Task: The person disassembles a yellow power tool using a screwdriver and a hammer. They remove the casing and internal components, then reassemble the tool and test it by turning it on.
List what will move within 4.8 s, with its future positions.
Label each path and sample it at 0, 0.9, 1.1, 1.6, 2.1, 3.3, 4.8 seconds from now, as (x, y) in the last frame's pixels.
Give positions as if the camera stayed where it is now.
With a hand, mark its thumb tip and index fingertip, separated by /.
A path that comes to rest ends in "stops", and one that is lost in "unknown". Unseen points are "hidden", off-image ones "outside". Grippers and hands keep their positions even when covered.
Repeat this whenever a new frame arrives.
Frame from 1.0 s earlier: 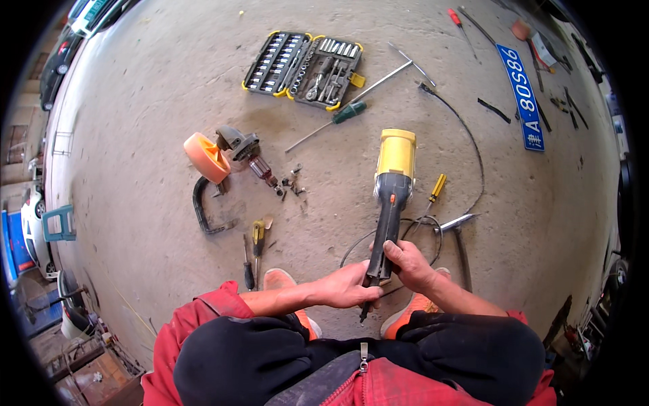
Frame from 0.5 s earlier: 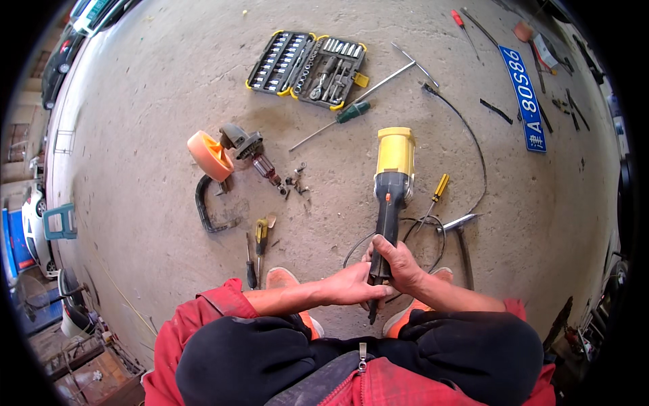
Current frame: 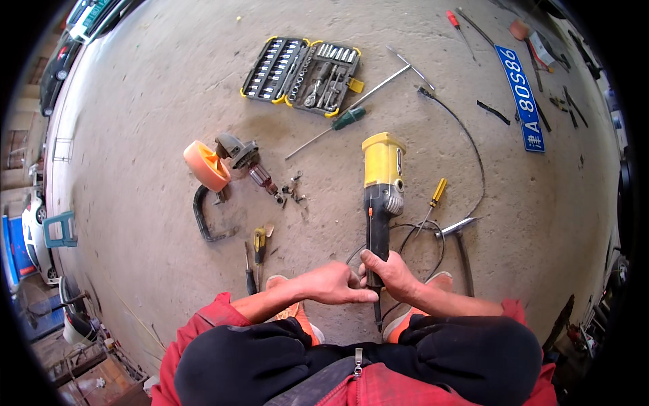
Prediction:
yellow and black power tool body: (381, 203) (374, 203) (373, 199) (328, 230) (323, 231) (294, 302) (297, 293)
left hand: (373, 298)/(343, 296) (365, 226)/(359, 228) (358, 180)/(357, 193) (273, 188)/(315, 189) (268, 196)/(300, 191) (252, 287)/(253, 288) (253, 277)/(251, 281)
right hand: (363, 251)/(362, 269) (361, 272)/(360, 277) (360, 266)/(363, 274) (358, 286)/(361, 267) (360, 282)/(360, 262) (351, 302)/(348, 292) (354, 294)/(351, 283)

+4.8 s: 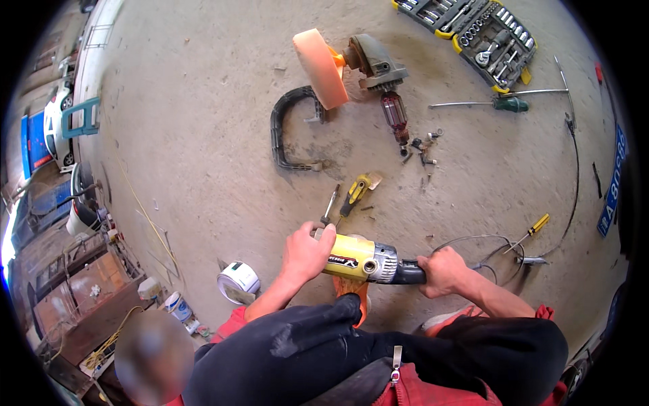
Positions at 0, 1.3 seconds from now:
yellow and black power tool body: (372, 262) (443, 283)
left hand: (328, 229)/(318, 228) (429, 235)/(401, 234)
right hand: (427, 283)/(427, 269) (476, 331)/(485, 317)

